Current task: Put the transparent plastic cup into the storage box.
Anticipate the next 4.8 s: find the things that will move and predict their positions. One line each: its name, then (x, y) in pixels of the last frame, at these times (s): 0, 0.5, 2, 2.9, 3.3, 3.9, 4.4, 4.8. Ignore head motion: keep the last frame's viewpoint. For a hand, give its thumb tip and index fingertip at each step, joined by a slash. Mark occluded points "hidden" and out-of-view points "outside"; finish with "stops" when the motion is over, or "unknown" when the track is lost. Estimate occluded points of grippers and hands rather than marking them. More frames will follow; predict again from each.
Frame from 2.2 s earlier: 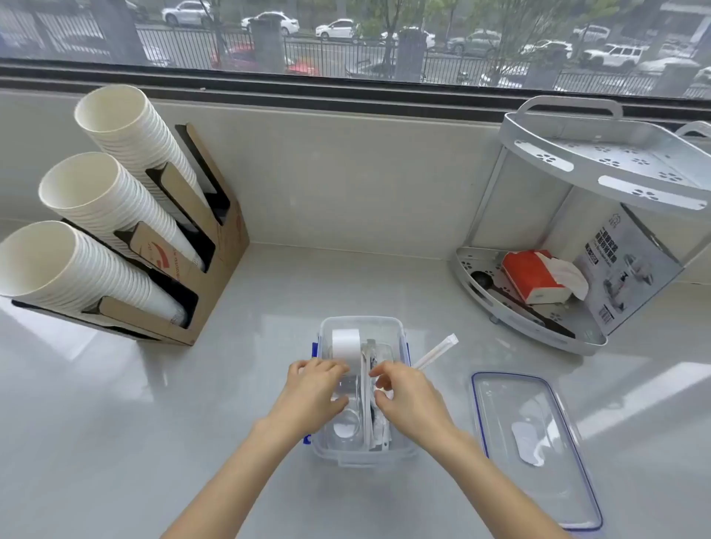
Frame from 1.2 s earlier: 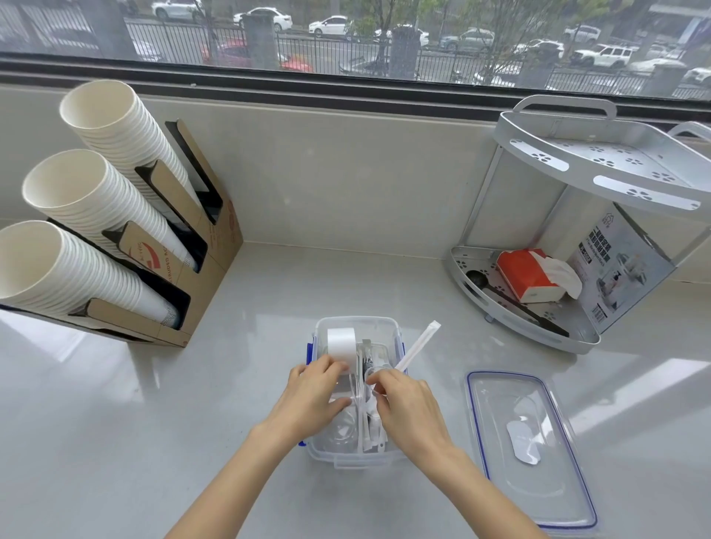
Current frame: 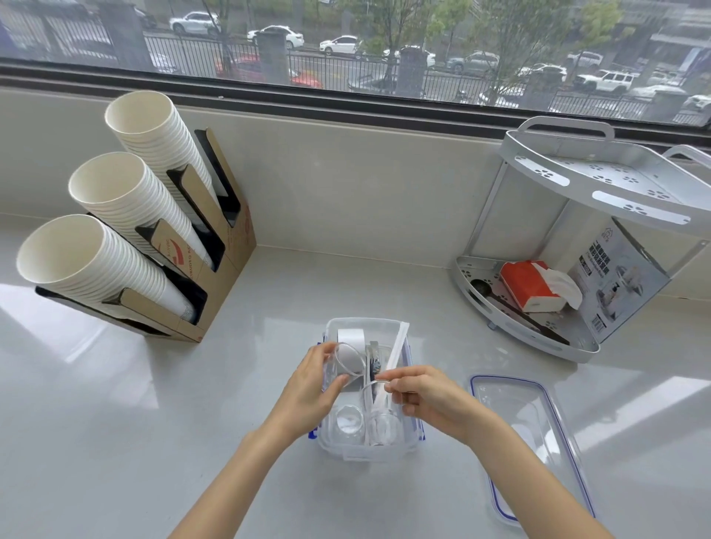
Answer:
transparent plastic cup: (348, 362) (347, 366) (322, 367) (349, 369) (350, 375) (354, 374) (354, 368) (348, 395)
transparent plastic cup: (383, 407) (390, 378) (323, 362) (351, 366) (353, 371) (355, 369) (355, 365) (348, 392)
transparent plastic cup: (349, 420) (349, 420) (350, 419) (380, 325) (361, 344) (360, 363) (358, 360) (350, 389)
left hand: (347, 367)/(338, 334) (349, 371)/(339, 336) (332, 376)/(315, 342) (359, 378)/(347, 345) (368, 381)/(356, 346) (364, 382)/(351, 347) (361, 373)/(348, 336) (358, 384)/(354, 357)
right hand: (387, 388)/(372, 381) (404, 360)/(392, 347) (337, 424)/(338, 391) (379, 344)/(388, 313) (363, 373)/(371, 332) (357, 366)/(356, 335) (357, 364)/(357, 344) (354, 373)/(365, 365)

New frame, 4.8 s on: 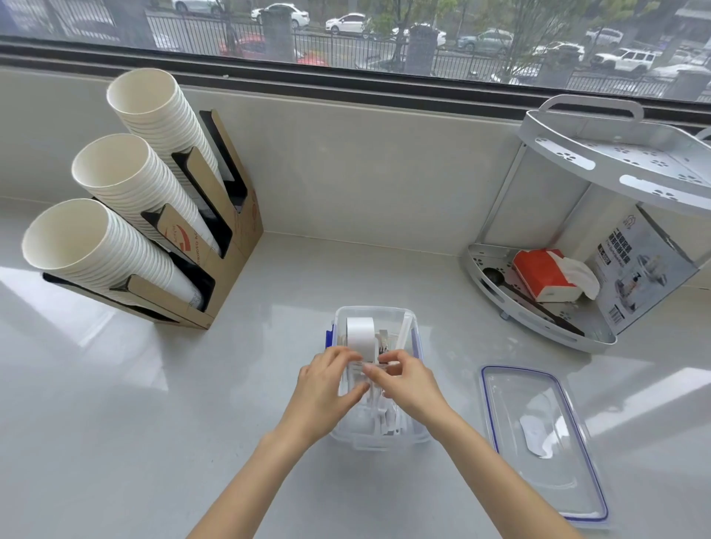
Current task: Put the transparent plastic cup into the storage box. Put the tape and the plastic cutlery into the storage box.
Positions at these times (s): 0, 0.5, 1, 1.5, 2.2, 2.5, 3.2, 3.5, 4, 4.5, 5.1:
white tape roll: (361, 336) (361, 336) (361, 336) (360, 326) (361, 333) (359, 326) (344, 310) (345, 313) (358, 333) (358, 347) (359, 347)
transparent plastic cup: (359, 386) (358, 404) (353, 401) stops
transparent plastic cup: (359, 382) (358, 400) (353, 397) stops
transparent plastic cup: (360, 379) (358, 397) stops
white paper-wrapped straw: (400, 345) (400, 345) (400, 345) (400, 345) (400, 345) (385, 359) hidden hidden hidden hidden hidden
bunch of wrapped white utensils: (384, 409) (384, 409) (384, 409) (384, 409) (384, 409) (375, 398) (373, 396) (375, 399) (387, 384) (385, 382) (384, 368)
left hand: (369, 374)/(364, 347) (360, 412)/(360, 401) (356, 353)/(352, 319) (359, 342)/(347, 298) (360, 348)/(353, 308) (363, 347)/(347, 305) (353, 327)/(338, 280) (354, 328)/(339, 280) (369, 350)/(366, 306) (370, 360)/(369, 320) (371, 346)/(371, 325)
right hand: (364, 363)/(375, 354) (367, 385)/(366, 375) (378, 355)/(379, 339) (368, 338)/(366, 310) (373, 347)/(377, 323) (378, 350)/(368, 337) (360, 367)/(377, 339) (375, 373)/(376, 340) (390, 375)/(384, 349) (394, 372)/(390, 351) (402, 387)/(390, 368)

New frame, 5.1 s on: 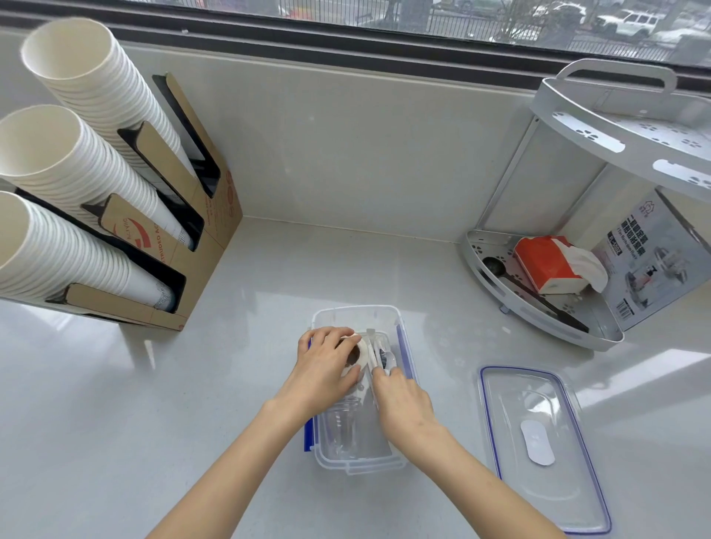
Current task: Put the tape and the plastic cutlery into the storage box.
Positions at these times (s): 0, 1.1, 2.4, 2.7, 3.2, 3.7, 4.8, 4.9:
white paper-wrapped straw: hidden (391, 404) hidden hidden hidden hidden (384, 378) (384, 378)
bunch of wrapped white utensils: (375, 372) (374, 394) (376, 404) (378, 405) (381, 392) (380, 380) stops
white plastic spoon and gray knife: hidden (386, 374) (382, 367) (385, 369) (398, 367) (402, 366) (412, 371) (412, 371)
left hand: (361, 354)/(362, 327) (372, 391)/(373, 385) (372, 387)/(370, 381) (375, 390)/(371, 394) (368, 397)/(368, 381) (383, 408)/(378, 410) (395, 417)/(388, 413) (396, 420)/(388, 423)
right hand: (396, 397)/(382, 374) (405, 381)/(389, 369) (396, 391)/(402, 400) (395, 387)/(410, 397) (403, 381)/(419, 397) (407, 386)/(417, 399) (422, 394)/(426, 406) (423, 394)/(427, 406)

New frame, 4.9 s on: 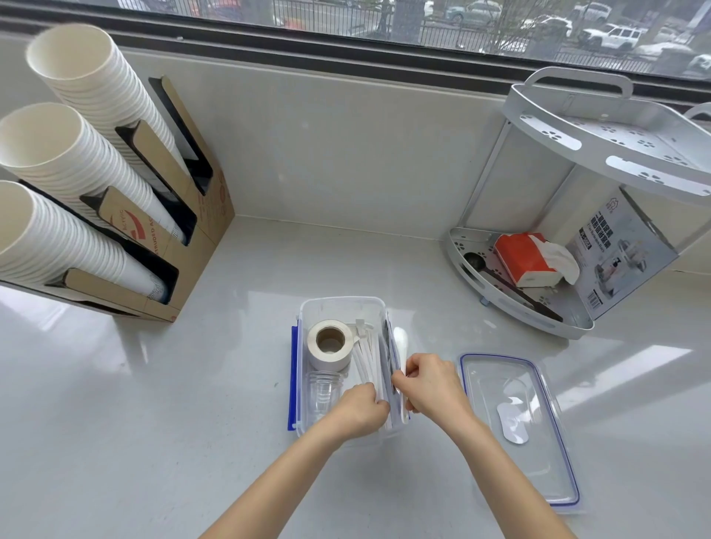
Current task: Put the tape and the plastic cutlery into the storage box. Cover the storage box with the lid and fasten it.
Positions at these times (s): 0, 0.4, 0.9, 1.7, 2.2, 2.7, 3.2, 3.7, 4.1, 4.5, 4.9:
clear storage box with blue latches: (349, 372) (349, 372) (349, 372) (349, 372) (350, 375) (372, 392) stops
clear lid with blue seal: (519, 427) (519, 427) (519, 427) (519, 427) (519, 427) (519, 427) (519, 427) (517, 428) (515, 427) (516, 421) (509, 395)
white paper-wrapped straw: (370, 367) (387, 392) stops
bunch of wrapped white utensils: (366, 366) (368, 379) hidden hidden (388, 392) stops
white plastic spoon and gray knife: (396, 358) (385, 354) (367, 361) (365, 366) (382, 393) stops
left hand: (378, 401)/(372, 405) (356, 372)/(362, 363) (332, 368)/(344, 358) (333, 368)/(346, 351) (310, 376)/(304, 337) (326, 391)/(325, 348) (435, 382)/(441, 350) (499, 437)/(476, 391) (499, 429)/(467, 389) (494, 418)/(467, 376) (457, 395)/(448, 357)
right hand: (403, 375)/(407, 386) (388, 370)/(399, 380) (374, 379)/(377, 376) (377, 375)/(376, 373) (400, 375)/(402, 360) (420, 393)/(423, 378) (483, 389)/(478, 373) (552, 420)/(559, 400) (557, 427)/(563, 422) (570, 420)/(566, 412) (565, 386)/(560, 374)

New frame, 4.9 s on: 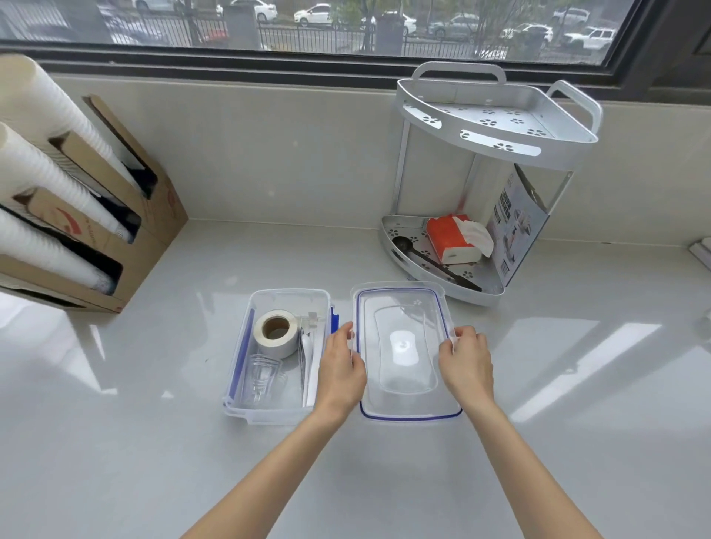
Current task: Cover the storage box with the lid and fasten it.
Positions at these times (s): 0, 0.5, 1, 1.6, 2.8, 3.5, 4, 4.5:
clear lid with blue seal: (405, 351) (324, 317) (276, 266) (268, 288) (284, 346) stops
left hand: (349, 350)/(347, 320) (269, 316)/(265, 288) (208, 287)/(218, 256) (194, 285)/(217, 282) (237, 362)/(236, 333) (241, 351)/(238, 324) (246, 347)/(229, 348) (248, 348)/(232, 339)
right hand: (450, 337)/(453, 330) (378, 300)/(376, 295) (340, 275)/(328, 277) (322, 282)/(317, 280) (322, 350)/(329, 328) (317, 349)/(350, 348) (314, 350)/(333, 343) (318, 349)/(328, 335)

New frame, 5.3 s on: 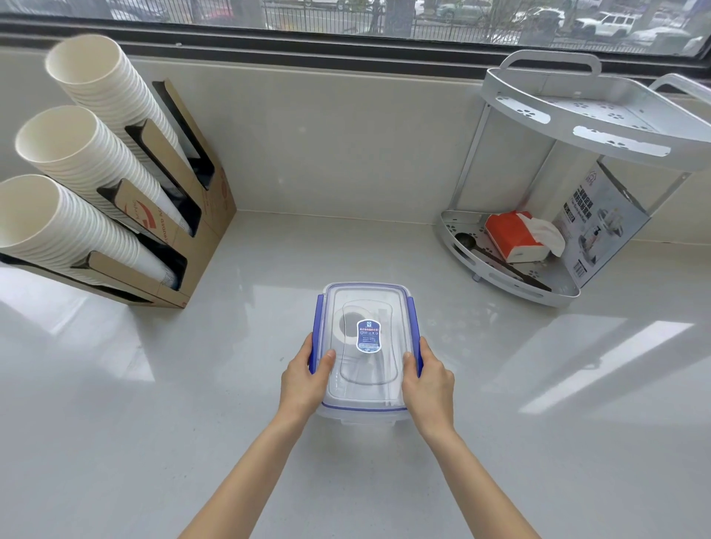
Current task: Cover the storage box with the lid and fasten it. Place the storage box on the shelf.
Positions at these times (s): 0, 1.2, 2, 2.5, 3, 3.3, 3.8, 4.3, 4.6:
clear storage box with blue latches: (367, 362) (381, 354) (449, 234) (573, 106) outside (708, 26) (671, 64) (654, 75) (653, 76)
clear lid with blue seal: (367, 345) (381, 336) (446, 202) (564, 53) outside outside (667, 27) (651, 37) (651, 40)
white tape roll: (352, 327) (365, 319) hidden hidden hidden hidden hidden hidden hidden
left hand: (331, 349)/(323, 330) (349, 345)/(334, 317) (393, 221)/(388, 183) (492, 72)/(471, 40) outside (678, 3)/outside (670, 26)/(607, 15) (655, 29)/(599, 27) (652, 33)/(595, 29)
right hand: (411, 350)/(415, 333) (423, 341)/(425, 334) (505, 199)/(494, 205) (660, 38)/(638, 49) outside outside outside outside/(693, 43) outside/(695, 44)

